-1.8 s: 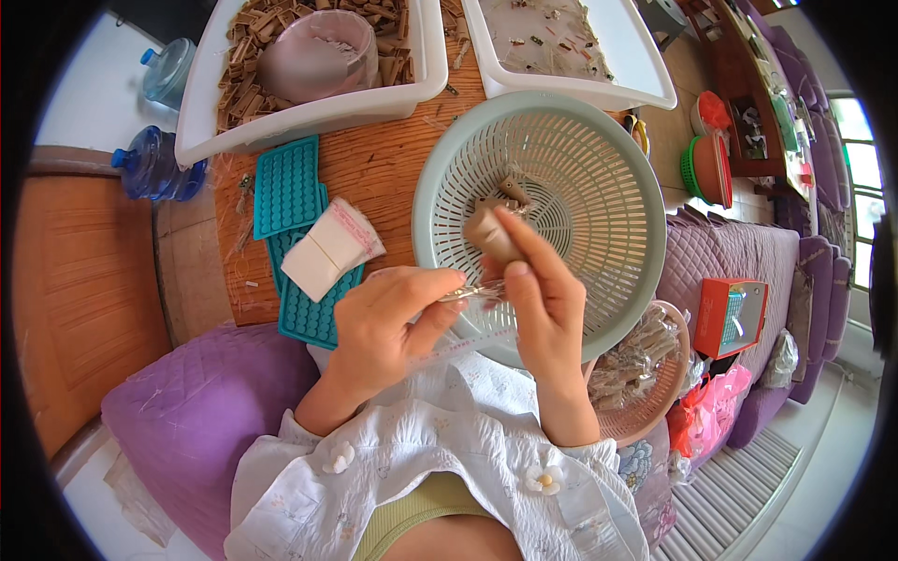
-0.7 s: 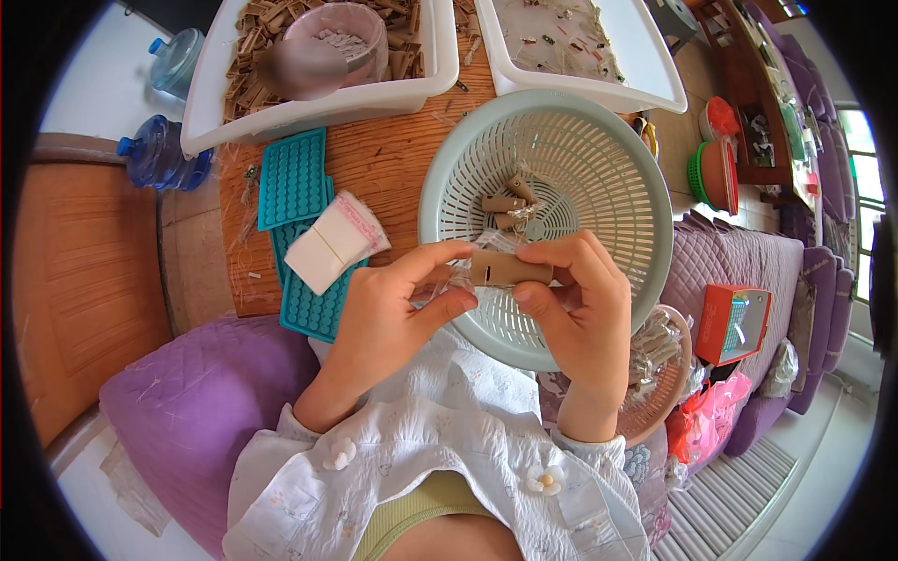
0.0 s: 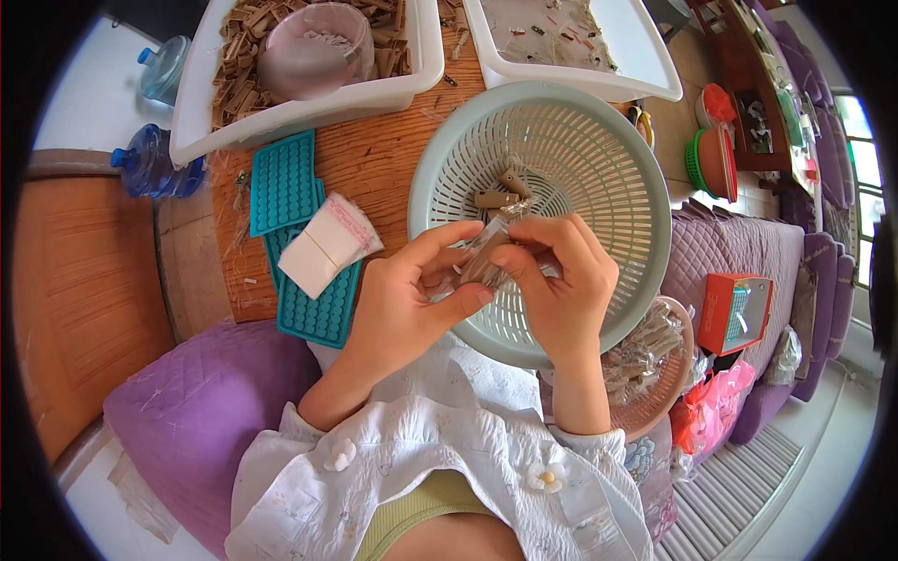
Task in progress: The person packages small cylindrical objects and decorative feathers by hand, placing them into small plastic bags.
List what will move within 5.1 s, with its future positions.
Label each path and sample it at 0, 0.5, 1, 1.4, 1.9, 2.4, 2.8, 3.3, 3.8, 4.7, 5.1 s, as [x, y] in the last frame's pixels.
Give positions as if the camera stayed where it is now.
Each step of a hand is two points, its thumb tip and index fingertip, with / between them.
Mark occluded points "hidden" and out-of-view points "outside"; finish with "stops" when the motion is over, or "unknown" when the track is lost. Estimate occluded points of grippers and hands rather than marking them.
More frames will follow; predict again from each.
brown cylinder with silvery tassel: [485, 258] [481, 272] [476, 311] [473, 341] [497, 325] [529, 362] hidden hidden hidden hidden hidden
small clear plastic bag: [477, 261] [489, 266] [498, 304] [473, 336] [512, 325] [544, 360] hidden hidden hidden hidden hidden
brown cylinder with silvery tassel: [515, 184] [515, 184] [515, 184] [515, 184] [515, 184] [515, 184] [515, 184] [549, 175] [591, 166] [626, 230] [596, 217]
small clear plastic bag: hidden hidden hidden hidden hidden hidden hidden hidden hidden [300, 186] [327, 240]
teal plastic tray with holes: [317, 304] [317, 304] [317, 304] [317, 304] [317, 304] [317, 304] [317, 304] [317, 304] [317, 304] [324, 306] [329, 318]
left hand: [487, 292]/[474, 227] [477, 278]/[476, 224] [481, 296]/[491, 280] [445, 270]/[449, 264] [445, 285]/[458, 282] [489, 312]/[504, 319] [312, 233]/[291, 224] [325, 235]/[310, 210] [329, 226]/[315, 219] [312, 207]/[308, 211] [312, 265]/[322, 225]
right hand: [497, 252]/[515, 231] [501, 267]/[500, 224] [493, 296]/[488, 264] [488, 321]/[485, 306] [532, 311]/[511, 290] [604, 315]/[576, 345] [677, 349]/[679, 348] [518, 181]/[521, 171] [599, 170]/[603, 146] [659, 209]/[629, 180] [629, 203]/[600, 160]

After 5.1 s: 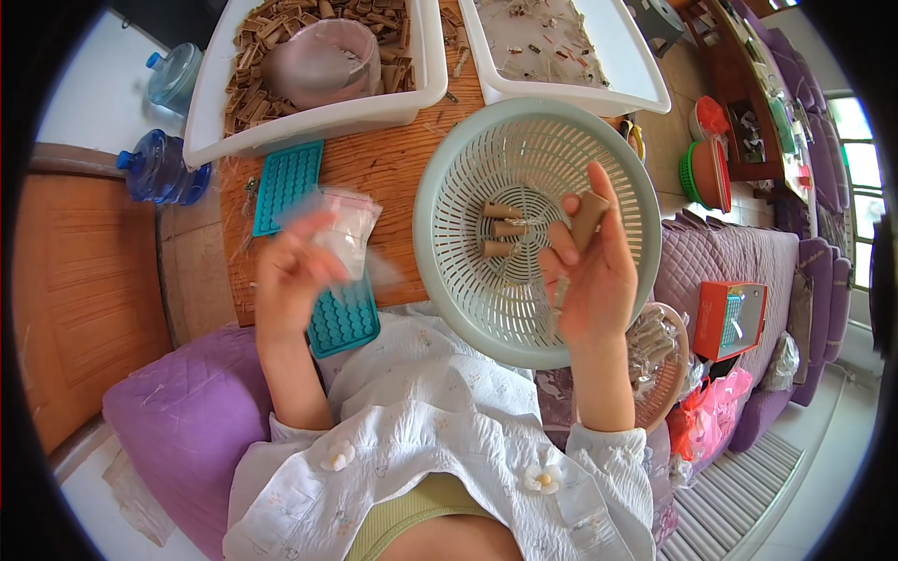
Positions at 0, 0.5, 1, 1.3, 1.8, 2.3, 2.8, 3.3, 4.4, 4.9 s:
brown cylinder with silvery tassel: [586, 220] [496, 226] [542, 238] [544, 270] [531, 255] [486, 292] [482, 301] [488, 321] [505, 369] hidden
small clear plastic bag: [337, 241] [484, 279] [440, 250] [455, 257] [468, 276] [477, 284] [502, 285] [492, 305] [519, 365] hidden
left hand: [322, 264]/[332, 228] [465, 293]/[462, 274] [428, 261]/[429, 247] [454, 285]/[441, 261] [464, 304]/[453, 263] [479, 309]/[477, 265] [485, 318]/[480, 261] [474, 317]/[464, 293] [479, 324]/[473, 314] [330, 222]/[303, 223]
right hand: [617, 208]/[590, 169] [506, 243]/[505, 199] [530, 259]/[546, 216] [531, 290]/[569, 259] [542, 276]/[550, 245] [505, 295]/[503, 269] [501, 314]/[505, 258] [496, 303]/[487, 271] [556, 328]/[524, 338] [673, 340]/[676, 326]

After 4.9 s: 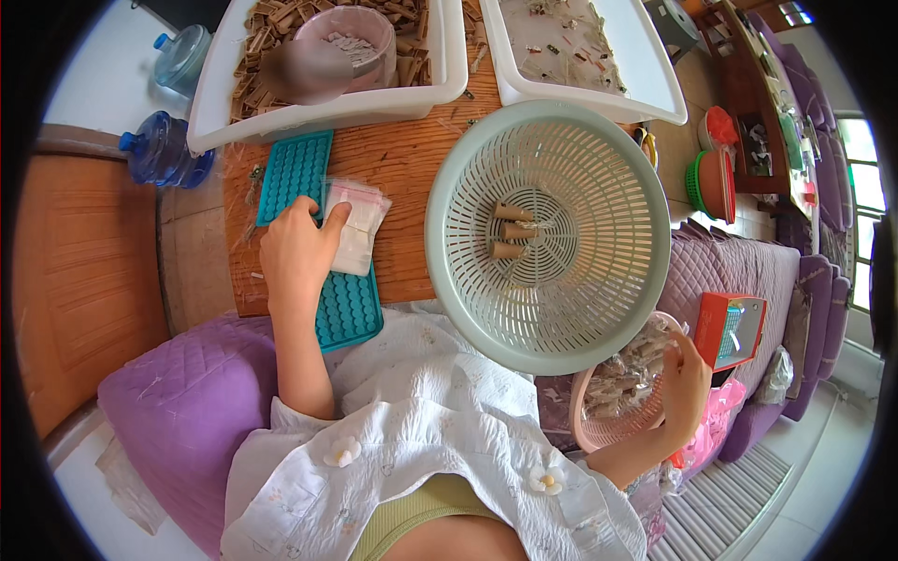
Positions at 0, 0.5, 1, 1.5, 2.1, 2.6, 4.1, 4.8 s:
brown cylinder with silvery tassel: [508, 251] [508, 251] [508, 251] [508, 251] [526, 217] [601, 267] [552, 301] [509, 282]
small clear plastic bag: hidden hidden [322, 174] [305, 162] [408, 267] [510, 331] [500, 289] [498, 301]
brown cylinder with silvery tassel: [511, 213] [508, 212] [582, 188] [646, 194] hidden hidden hidden hidden
left hand: [338, 215]/[311, 214] [337, 215]/[325, 203] [307, 184]/[307, 186] [295, 168]/[307, 178] [383, 246]/[382, 216] [493, 328]/[511, 314] [499, 329]/[494, 270] [504, 308]/[501, 264]
right hand: [674, 351]/[677, 338] [519, 211]/[516, 196] [568, 210]/[563, 198] [636, 210]/[636, 177] [529, 237]/[532, 223] [614, 250]/[540, 259] [556, 307]/[560, 277] [514, 295]/[523, 277]

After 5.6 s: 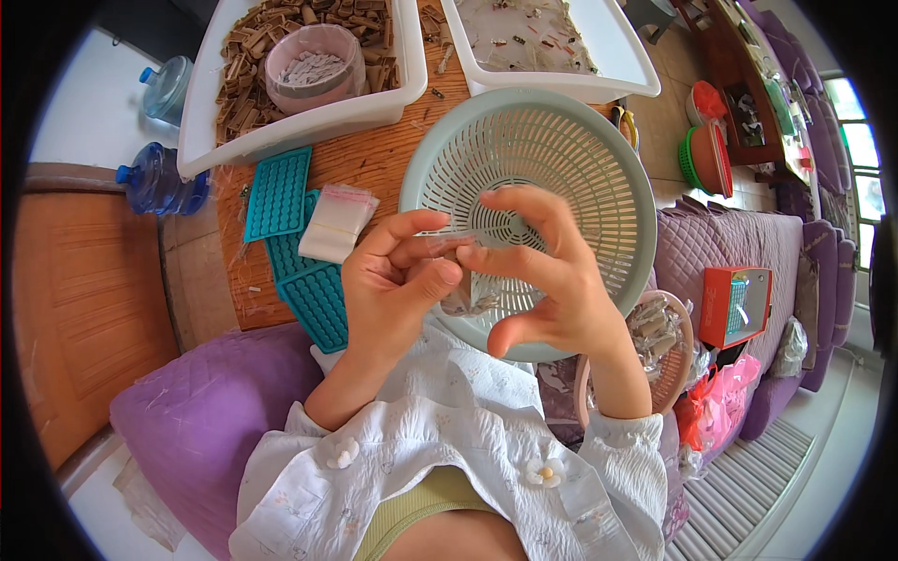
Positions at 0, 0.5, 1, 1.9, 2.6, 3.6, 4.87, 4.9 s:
brown cylinder with silvery tassel: [455, 288] [455, 290] [462, 302] [456, 361] hidden [647, 339] hidden hidden
small clear plastic bag: [463, 278] [456, 277] [468, 288] [450, 349] hidden [653, 339] hidden hidden
brown cylinder with silvery tassel: hidden [551, 234] [551, 234] [551, 234] [551, 234] [551, 234] [570, 180] [571, 180]
brown cylinder with silvery tassel: hidden [538, 223] [538, 223] [538, 223] [538, 223] [538, 223] [489, 258] [486, 259]
left hand: [457, 266]/[438, 214] [441, 256]/[420, 222] [449, 281]/[415, 239] [479, 391]/[479, 321] [460, 264]/[466, 250] [431, 265]/[428, 251] [522, 275]/[509, 237] [520, 274]/[509, 240]
right hand: [482, 314]/[478, 254] [464, 300]/[467, 269] [483, 290]/[496, 221] [461, 320]/[459, 312] [488, 285]/[472, 268] [700, 302]/[684, 319] [598, 190]/[568, 170] [596, 192]/[569, 170]

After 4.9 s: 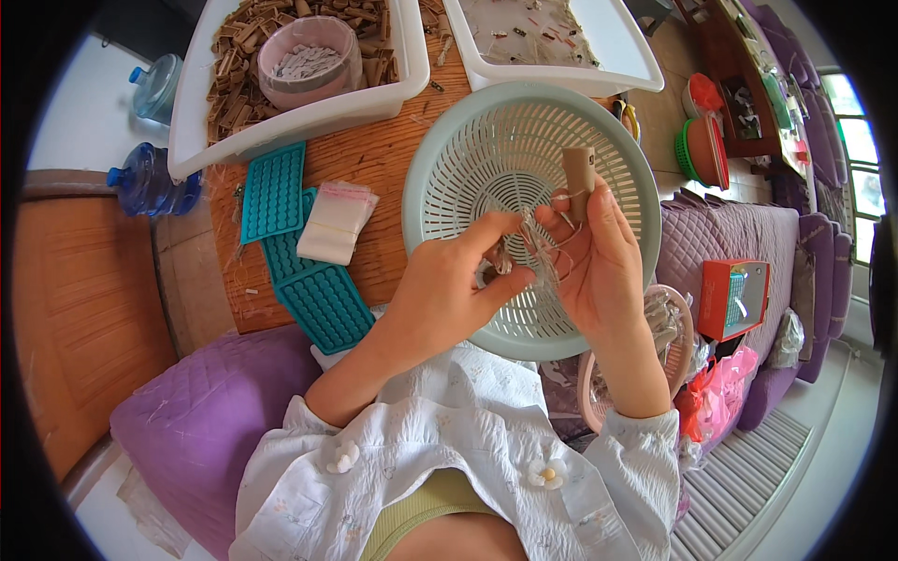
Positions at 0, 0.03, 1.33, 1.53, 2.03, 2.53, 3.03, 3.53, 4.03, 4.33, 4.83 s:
brown cylinder with silvery tassel: [578, 178] [579, 178] [525, 243] [522, 250] [514, 266] [507, 282] [522, 291] [488, 288] [500, 332] [538, 307] [509, 281]
brown cylinder with silvery tassel: [497, 258] [494, 259] hidden hidden hidden hidden [467, 263] [436, 261] [402, 259] [463, 307] [425, 282]
left hand: [531, 275]/[516, 236] [528, 274]/[516, 239] [490, 267]/[489, 241] [472, 275]/[467, 257] [463, 273]/[459, 258] [476, 296]/[475, 270] [503, 272]/[499, 271] [506, 241]/[508, 231] [471, 257]/[461, 261] [505, 299]/[496, 307] [465, 287]/[464, 286]
right hand: [607, 189]/[576, 167] [606, 191]/[577, 168] [540, 281]/[542, 206] [529, 284]/[527, 220] [512, 320]/[503, 298] [524, 333]/[514, 319] [581, 219]/[594, 212] [540, 263]/[545, 252] [537, 304]/[547, 295] [571, 249]/[598, 245] [562, 246]/[576, 239]

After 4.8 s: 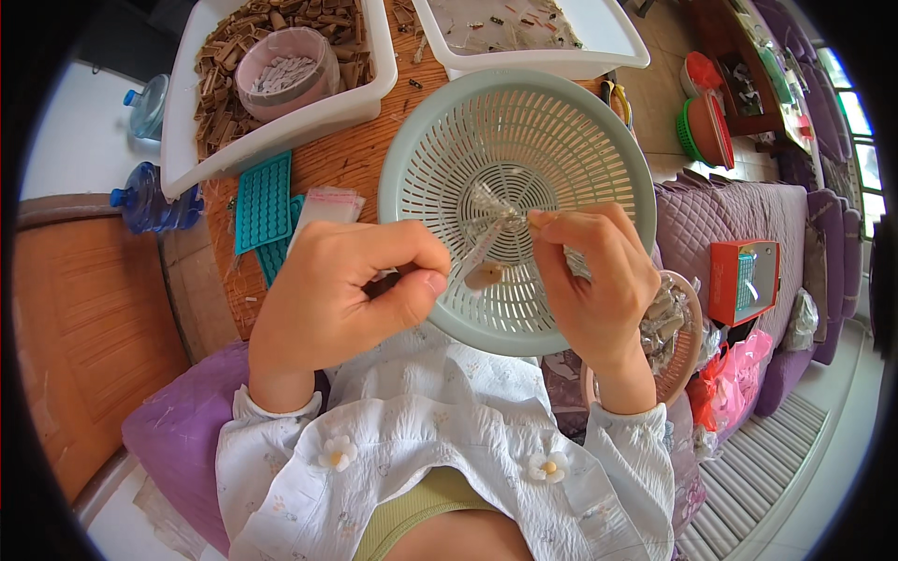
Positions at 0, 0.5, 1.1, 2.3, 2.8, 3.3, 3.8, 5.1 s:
brown cylinder with silvery tassel: [484, 276] [457, 309] [486, 256] [477, 260] [440, 220] [441, 150] [479, 209] [559, 234]
brown cylinder with silvery tassel: [382, 283] hidden hidden [390, 204] [408, 238] [423, 193] hidden [471, 222]
left hand: [430, 286]/[430, 285] [474, 183]/[446, 185] [484, 234]/[447, 210] [461, 190]/[434, 200] [394, 175]/[405, 203] [387, 157]/[403, 183] [455, 188]/[467, 209] [428, 177]/[445, 209]
right hand: [540, 237]/[549, 228] [502, 294]/[505, 288] [527, 247]/[538, 244] [521, 270]/[530, 252] [546, 280]/[583, 304] [619, 250]/[653, 256] [592, 260]/[625, 250] [566, 238]/[582, 211]

